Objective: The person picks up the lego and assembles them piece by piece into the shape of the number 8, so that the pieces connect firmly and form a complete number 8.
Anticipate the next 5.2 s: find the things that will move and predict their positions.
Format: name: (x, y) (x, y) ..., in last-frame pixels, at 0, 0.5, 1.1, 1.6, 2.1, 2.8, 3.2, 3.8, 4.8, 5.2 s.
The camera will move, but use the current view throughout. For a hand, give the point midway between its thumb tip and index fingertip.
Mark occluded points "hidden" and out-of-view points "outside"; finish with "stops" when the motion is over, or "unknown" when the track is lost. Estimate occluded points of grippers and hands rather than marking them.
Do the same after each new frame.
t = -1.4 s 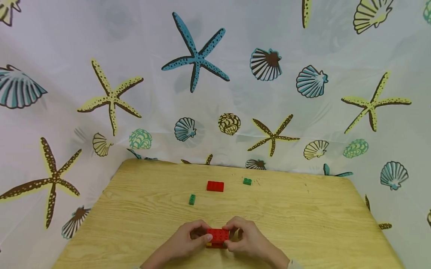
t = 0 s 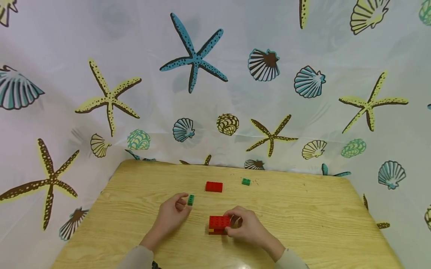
small green lego brick: (191, 200) (191, 200) (191, 199) (192, 200) (193, 201) (202, 206) (206, 210) (211, 216) stops
left hand: (182, 193) (181, 191) (183, 191) (185, 194) (186, 194) (195, 199) (199, 202) (202, 208) stops

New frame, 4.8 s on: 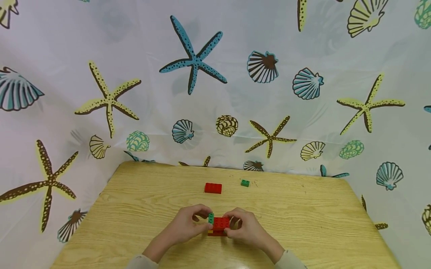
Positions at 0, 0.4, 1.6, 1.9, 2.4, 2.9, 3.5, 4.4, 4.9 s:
right hand: (211, 215) (211, 215) (211, 214) (211, 215) (215, 205) (223, 194) (227, 180) (230, 178) (230, 177)

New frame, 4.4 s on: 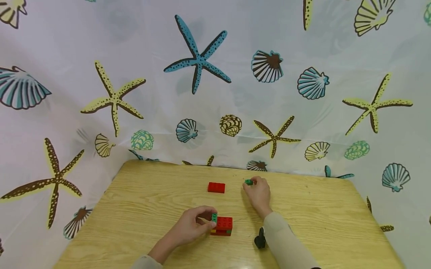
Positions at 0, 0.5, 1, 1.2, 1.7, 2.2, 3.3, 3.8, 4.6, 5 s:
small green lego brick: (249, 182) (249, 182) (250, 183) (250, 184) (247, 187) (246, 189) (235, 203) (233, 208) (230, 218) (230, 219)
right hand: (233, 177) (233, 177) (234, 177) (234, 177) (232, 181) (230, 182) (221, 195) (220, 200) (217, 209) (217, 210)

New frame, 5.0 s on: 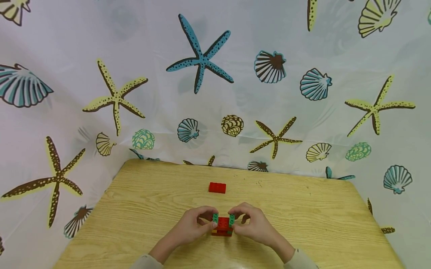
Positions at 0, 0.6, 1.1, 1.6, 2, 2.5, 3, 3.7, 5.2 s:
left hand: (207, 209) (207, 209) (207, 209) (207, 209) (207, 209) (207, 209) (207, 209) (207, 209) (200, 184)

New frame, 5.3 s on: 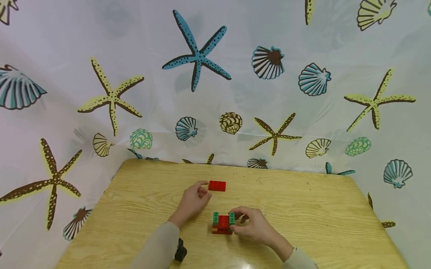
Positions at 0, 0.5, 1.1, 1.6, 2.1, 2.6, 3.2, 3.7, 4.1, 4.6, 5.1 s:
wide red lego brick: (217, 185) (217, 185) (217, 186) (219, 186) (217, 186) (221, 187) (221, 190) (223, 194) (225, 197) (225, 203) (224, 210)
left hand: (200, 182) (200, 178) (203, 179) (204, 180) (202, 181) (204, 182) (205, 184) (207, 188) (208, 190) (208, 195) (207, 201)

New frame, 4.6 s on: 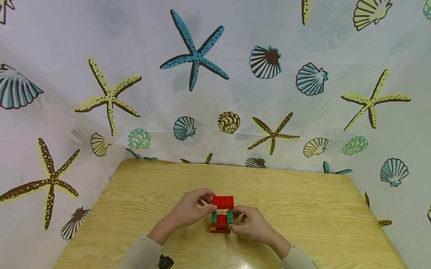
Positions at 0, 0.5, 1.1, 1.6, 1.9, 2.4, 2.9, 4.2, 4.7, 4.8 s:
wide red lego brick: (223, 203) (222, 209) (222, 213) stops
left hand: (206, 195) (205, 201) (206, 204) stops

